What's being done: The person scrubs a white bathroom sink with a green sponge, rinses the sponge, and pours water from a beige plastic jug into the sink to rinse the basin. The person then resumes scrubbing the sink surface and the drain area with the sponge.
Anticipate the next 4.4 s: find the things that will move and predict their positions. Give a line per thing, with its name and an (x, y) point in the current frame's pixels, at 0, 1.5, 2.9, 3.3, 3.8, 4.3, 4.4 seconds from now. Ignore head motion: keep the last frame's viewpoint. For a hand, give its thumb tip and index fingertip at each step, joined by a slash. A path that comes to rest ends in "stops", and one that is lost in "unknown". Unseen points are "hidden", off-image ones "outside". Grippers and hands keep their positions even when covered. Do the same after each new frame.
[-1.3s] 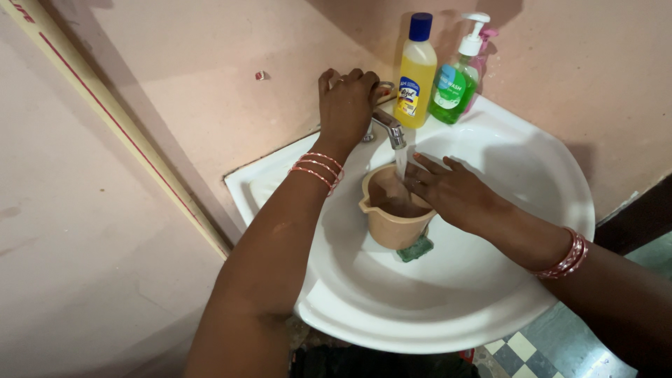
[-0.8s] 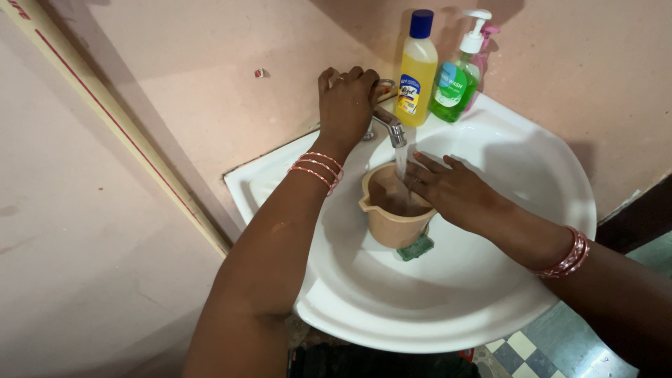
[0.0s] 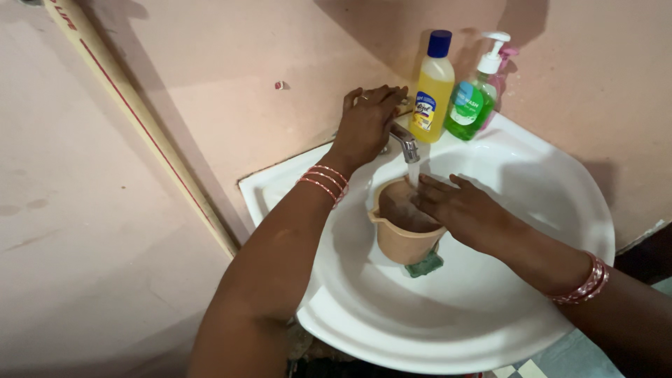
left hand: (392, 115)/(404, 90) (396, 116)/(404, 97) (401, 114)/(407, 102) (399, 109)/(405, 103) (399, 111)/(406, 103) (404, 111)/(402, 110) (406, 111)/(402, 109)

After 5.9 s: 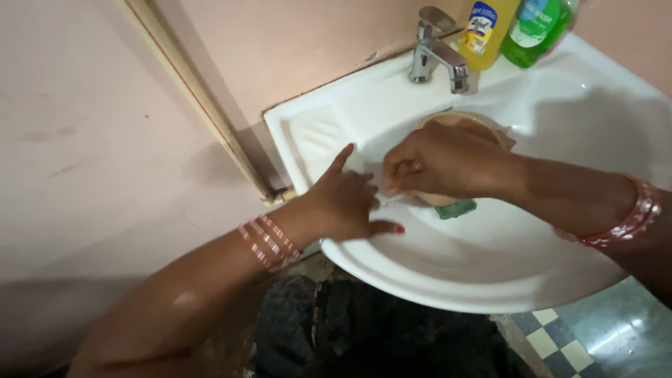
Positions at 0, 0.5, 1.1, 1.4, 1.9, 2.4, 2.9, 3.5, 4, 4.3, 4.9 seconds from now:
left hand: (397, 233)/(377, 206) (458, 340)/(471, 260) (525, 284)/(525, 258) (442, 273)/(435, 245) (418, 267)/(418, 245) (406, 241)/(410, 226) (415, 217)/(410, 218) (410, 194)/(412, 191) (433, 177)/(415, 188) (398, 93)/(414, 119) (429, 58)/(435, 31)
right hand: (394, 191)/(392, 182) (409, 161)/(411, 161) (520, 254)/(515, 260) (530, 190)/(529, 191) (414, 173)/(426, 175) (421, 175)/(423, 173) (411, 153)/(416, 163) (560, 152)/(561, 163) (424, 180)/(433, 179) (445, 88)/(445, 118) (437, 92)/(435, 64)

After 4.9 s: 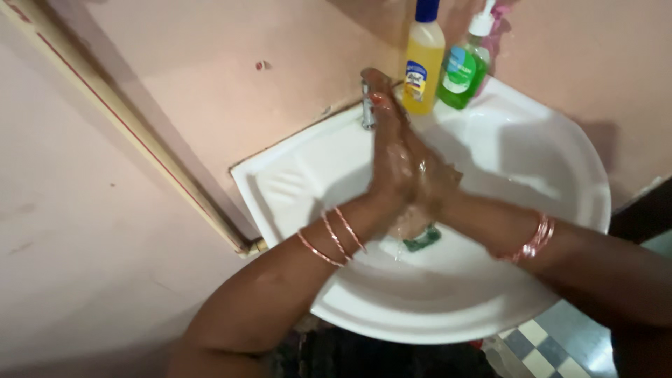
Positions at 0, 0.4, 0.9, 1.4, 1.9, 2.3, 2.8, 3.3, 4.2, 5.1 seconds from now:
beige plastic jug: (414, 205) (414, 205) (414, 205) (414, 205) (414, 205) (414, 205) (414, 205) (414, 205) (420, 193) (387, 210)
left hand: (380, 110)/(383, 85) (401, 128)/(405, 99) (404, 118)/(420, 94) (375, 97)/(410, 81) (375, 97)/(413, 86) (367, 92)/(409, 78) (401, 101)/(454, 97) (399, 112)/(428, 102) (399, 211)/(404, 183) (358, 236)/(365, 211)
right hand: (395, 134)/(390, 110) (418, 88)/(405, 52) (381, 139)/(356, 103) (349, 170)/(342, 119) (354, 161)/(336, 127) (341, 207)/(317, 192) (338, 184)/(323, 167) (393, 100)/(382, 78) (435, 141)/(439, 158) (431, 237)/(422, 225)

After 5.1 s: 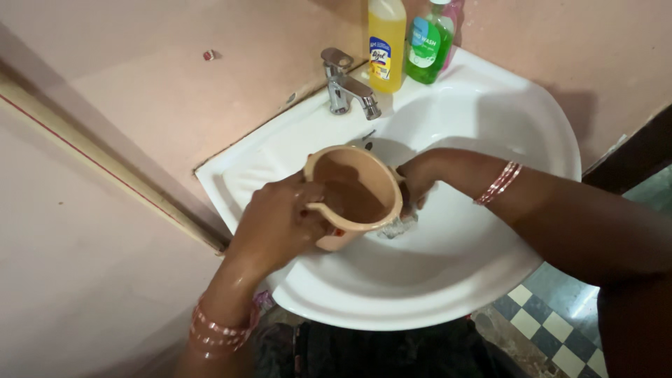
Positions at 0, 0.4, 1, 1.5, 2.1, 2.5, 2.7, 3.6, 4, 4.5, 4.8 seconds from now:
beige plastic jug: (351, 197) (299, 167) (248, 150) (246, 146) (252, 144) stops
green sponge: (399, 225) (416, 158) (368, 182) (429, 197) (371, 183) (442, 190) (404, 155) (359, 138) (332, 174) (363, 128) (364, 134)
left hand: (327, 227)/(332, 200) (284, 208)/(277, 173) (250, 185)/(230, 179) (247, 178)/(226, 159) (347, 232)/(332, 187) (363, 272)/(367, 230) (365, 269)/(366, 224) (371, 264)/(360, 218) (372, 267)/(365, 201) (369, 258)/(366, 196) (369, 257)/(366, 199)
right hand: (406, 216)/(397, 204) (418, 164)/(424, 160) (387, 184)/(380, 186) (424, 196)/(429, 189) (393, 193)/(394, 190) (434, 184)/(437, 179) (422, 169)/(417, 162) (388, 186)/(374, 137) (379, 209)/(352, 181) (381, 189)/(380, 130) (374, 198)/(375, 136)

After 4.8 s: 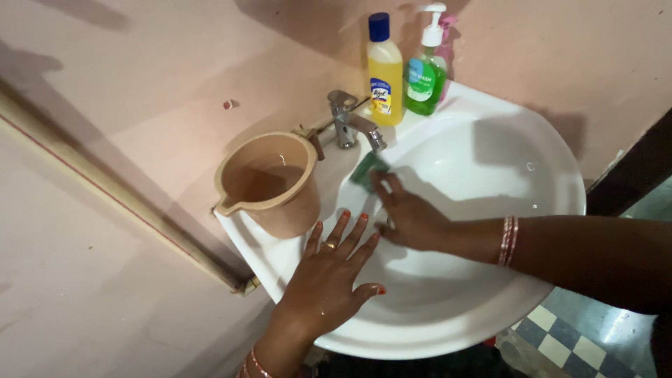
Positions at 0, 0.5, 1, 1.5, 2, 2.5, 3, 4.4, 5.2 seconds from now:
green sponge: (370, 171) (383, 161) (430, 143) (372, 212) (439, 173) (447, 178) (413, 188) (455, 182) (460, 235)
left hand: (383, 291)/(375, 233) (381, 292)/(374, 236) (381, 291)/(372, 237) (382, 293)/(374, 232) (379, 293)/(370, 237) (373, 302)/(366, 230) (372, 305)/(365, 232) (370, 305)/(362, 223) (371, 265)/(360, 218)
right hand: (381, 231)/(378, 172) (382, 217)/(390, 164) (403, 176)/(428, 144) (389, 243)/(377, 211) (458, 182)/(454, 177) (452, 183)/(455, 176) (431, 208)/(412, 192) (463, 184)/(465, 179) (477, 239)/(462, 239)

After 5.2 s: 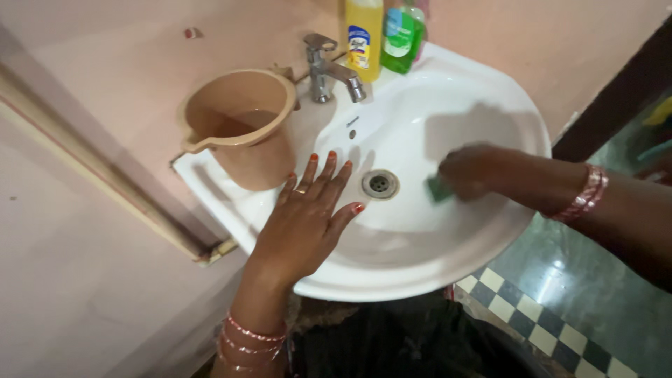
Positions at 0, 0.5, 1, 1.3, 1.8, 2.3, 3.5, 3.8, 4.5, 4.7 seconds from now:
green sponge: (439, 188) (370, 244) (333, 222) (333, 192) (350, 147) (366, 105) (380, 100) (376, 98) (359, 121) (345, 134)
left hand: (359, 206)/(347, 161) (355, 197)/(343, 147) (354, 202)/(338, 144) (359, 202)/(343, 142) (359, 196)/(347, 143) (363, 201)/(356, 158) (366, 233)/(348, 171) (367, 233)/(346, 170) (364, 240)/(345, 168) (363, 249)/(345, 153)
right hand: (456, 191)/(441, 193) (398, 238)/(373, 246) (358, 235)/(323, 211) (359, 219)/(323, 192) (340, 218)/(315, 185) (358, 157)/(368, 104) (360, 144)/(380, 103) (356, 138)/(375, 96) (350, 160)/(359, 118) (346, 171)/(345, 134)

